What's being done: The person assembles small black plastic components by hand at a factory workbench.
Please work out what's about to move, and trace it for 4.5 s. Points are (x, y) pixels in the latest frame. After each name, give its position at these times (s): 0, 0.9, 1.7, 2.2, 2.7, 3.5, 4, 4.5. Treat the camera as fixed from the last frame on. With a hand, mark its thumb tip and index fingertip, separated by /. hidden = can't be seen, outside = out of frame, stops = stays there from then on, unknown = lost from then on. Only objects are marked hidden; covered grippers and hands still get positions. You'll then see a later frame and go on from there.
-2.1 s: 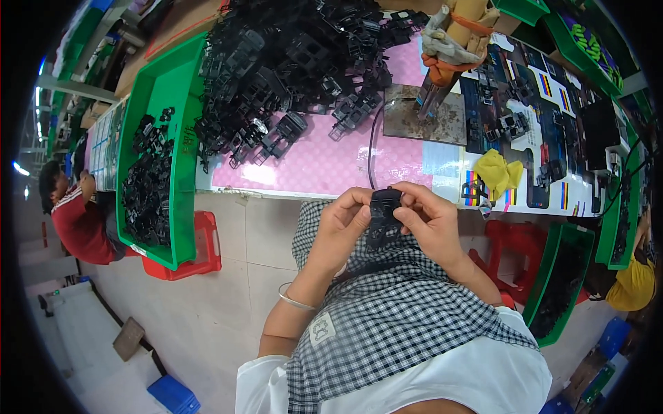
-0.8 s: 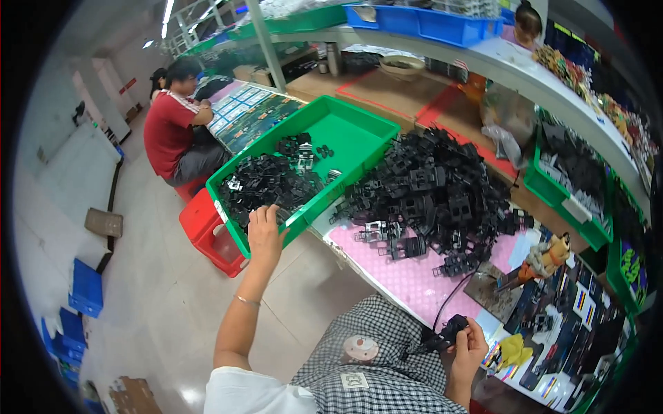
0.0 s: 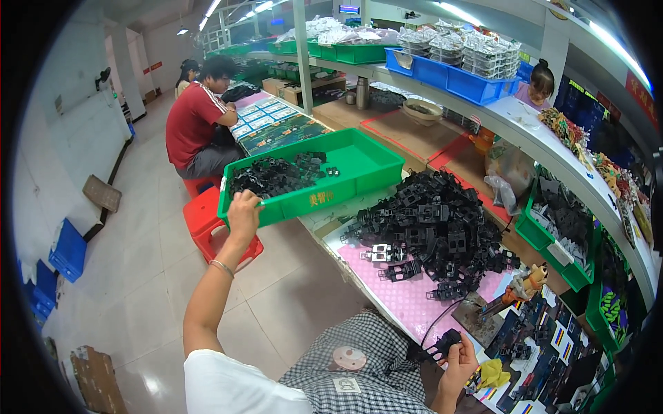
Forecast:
black plastic toy chassis: (439, 347) (441, 349) (454, 339) (461, 332) stops
left hand: (261, 208)/(260, 203) (402, 302)/(409, 292) (451, 336)/(452, 330) (461, 327)/(460, 327) stops
right hand: (454, 344)/(459, 333) (447, 351)/(452, 343) (460, 343)/(469, 335) (471, 335)/(473, 331) stops

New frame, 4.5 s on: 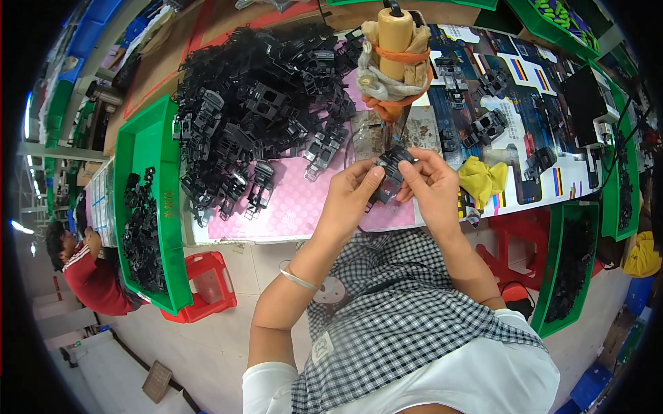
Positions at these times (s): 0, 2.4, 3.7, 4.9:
black plastic toy chassis: (391, 172) (378, 174) (371, 191) hidden
left hand: (382, 171)/(385, 166) (370, 172)/(371, 167) (366, 201)/(364, 186) (280, 279)/(273, 273)

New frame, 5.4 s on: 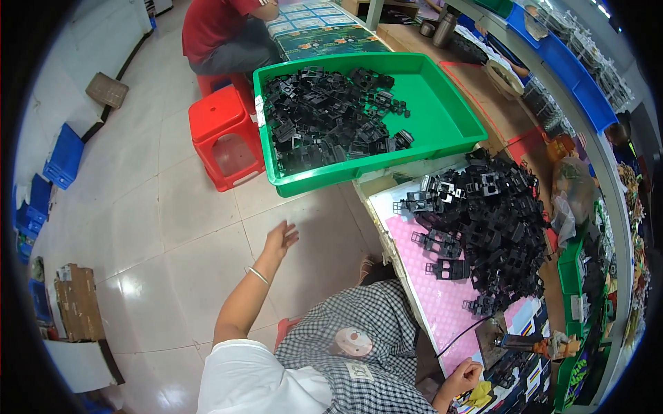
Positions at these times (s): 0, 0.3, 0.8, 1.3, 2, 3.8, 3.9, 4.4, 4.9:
red plastic stool: (226, 136) (226, 136) (226, 136) (226, 136) (233, 142) (286, 252) stops
black plastic toy chassis: hidden hidden hidden hidden hidden hidden hidden (334, 94) (440, 291)
left hand: (285, 222)/(286, 221) (277, 196)/(278, 193) (253, 237)/(255, 238) (235, 196)/(242, 203) (211, 155)/(218, 152) (345, 138)/(345, 129) (351, 123)/(348, 116) (344, 93)/(338, 94) (427, 293)/(429, 288)
right hand: (471, 358)/(464, 373) (453, 360)/(448, 374) (393, 321)/(401, 332) (401, 272)/(406, 275) (452, 300)/(454, 298) (429, 369)/(431, 372) (429, 369)/(431, 372) (449, 358)/(449, 361) (434, 351)/(451, 344)

